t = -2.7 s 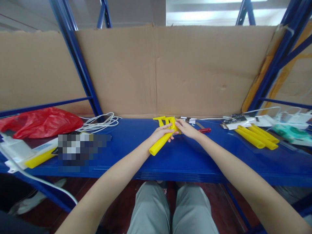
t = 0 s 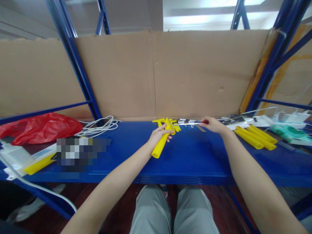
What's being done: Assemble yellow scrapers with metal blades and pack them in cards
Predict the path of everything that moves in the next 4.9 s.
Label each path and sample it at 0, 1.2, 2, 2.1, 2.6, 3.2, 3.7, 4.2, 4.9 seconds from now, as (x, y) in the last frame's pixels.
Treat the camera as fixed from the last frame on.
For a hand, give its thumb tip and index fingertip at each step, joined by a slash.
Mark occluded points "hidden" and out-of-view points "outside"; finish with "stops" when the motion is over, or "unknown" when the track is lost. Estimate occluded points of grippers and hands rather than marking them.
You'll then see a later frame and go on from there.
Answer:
red-handled screwdriver: (195, 124) (194, 124) (192, 127) (192, 127) (189, 126) stops
right hand: (199, 123)/(201, 125) (197, 125)/(201, 128) (193, 123)/(200, 131) (192, 123)/(200, 131) (190, 129)/(198, 128) (191, 131)/(197, 127) (194, 133)/(199, 129) stops

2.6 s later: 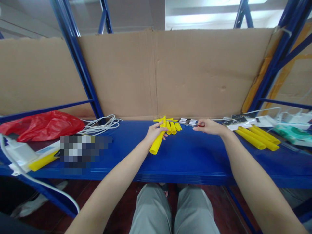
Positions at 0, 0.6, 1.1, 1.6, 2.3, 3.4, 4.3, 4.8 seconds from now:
right hand: (192, 129)/(199, 128) (193, 130)/(199, 127) (195, 133)/(201, 128) (195, 133)/(201, 129) (195, 133)/(201, 129) (197, 129)/(202, 127) (197, 129)/(200, 131) (197, 131)/(199, 132)

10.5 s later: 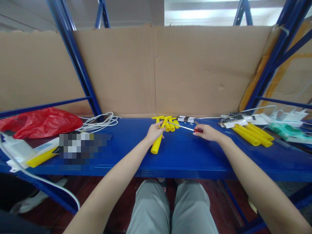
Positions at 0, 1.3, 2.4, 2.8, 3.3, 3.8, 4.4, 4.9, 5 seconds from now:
yellow scraper: (158, 140) (164, 139) stops
red-handled screwdriver: (188, 128) (190, 133) stops
black and white packaging card: (186, 118) (186, 118) (186, 118) (185, 117) (187, 113) (200, 108) (192, 107) (187, 106) (186, 108)
left hand: (165, 129)/(163, 120) (168, 131)/(160, 121) (160, 127)/(161, 130) (160, 127)/(161, 130) (160, 127)/(162, 130) (160, 127)/(161, 129) (170, 128)/(165, 136) (169, 128)/(165, 133) (169, 130)/(166, 136)
right hand: (194, 132)/(195, 133) (199, 134)/(198, 134) (195, 119)/(197, 119) (188, 116)/(194, 116) (193, 114)/(197, 114) (205, 109)/(209, 106) (194, 111)/(197, 111) (190, 112)/(193, 112) (190, 112)/(192, 113)

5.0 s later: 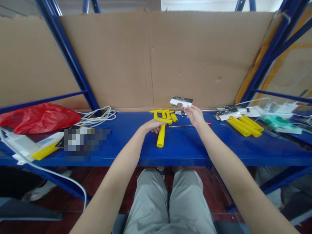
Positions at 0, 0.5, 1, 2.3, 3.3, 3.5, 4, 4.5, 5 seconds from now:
yellow scraper: (162, 133) (156, 121) (155, 117) (165, 119) (174, 132) (175, 131) stops
black and white packaging card: (181, 102) (178, 104) (168, 112) (162, 114) (165, 114) (166, 114) (167, 114) (164, 116) (164, 113)
left hand: (166, 124)/(163, 129) (159, 113)/(161, 115) (151, 112)/(153, 112) (154, 113)/(156, 112) (156, 109)/(162, 110) (155, 106)/(164, 109) (164, 117)/(163, 114) (159, 117)/(157, 113) (158, 114)/(156, 110)
right hand: (186, 106)/(188, 106) (186, 105)/(186, 107) (177, 109)/(178, 111) (169, 111)/(174, 115) (173, 111)/(176, 115) (175, 111)/(177, 115) (175, 111)/(178, 115) (165, 124)/(165, 117) (169, 125)/(162, 121)

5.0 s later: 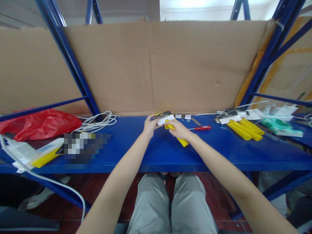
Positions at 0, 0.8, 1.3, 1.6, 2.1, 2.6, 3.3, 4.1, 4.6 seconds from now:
yellow scraper: (178, 135) (227, 124) (226, 130) (225, 129) (224, 128) stops
black and white packaging card: (165, 118) (218, 104) (219, 114) (218, 114) stops
yellow scraper: (155, 115) (155, 115) (155, 115) (155, 115) (155, 115) (156, 118) (154, 122) stops
left hand: (159, 119)/(157, 114) (160, 117)/(160, 116) (161, 120)/(161, 117) (161, 121)/(162, 118) (158, 122)/(159, 120) (158, 124)/(158, 122) (153, 124)/(154, 126) (154, 127)/(153, 128) (151, 129)/(151, 123)
right hand: (170, 129)/(163, 125) (216, 115)/(214, 110) (218, 122)/(216, 120) (216, 123)/(215, 121) (213, 123)/(214, 120) (205, 116)/(203, 116) (200, 119)/(198, 120) (199, 120)/(197, 121) (196, 122)/(194, 124)

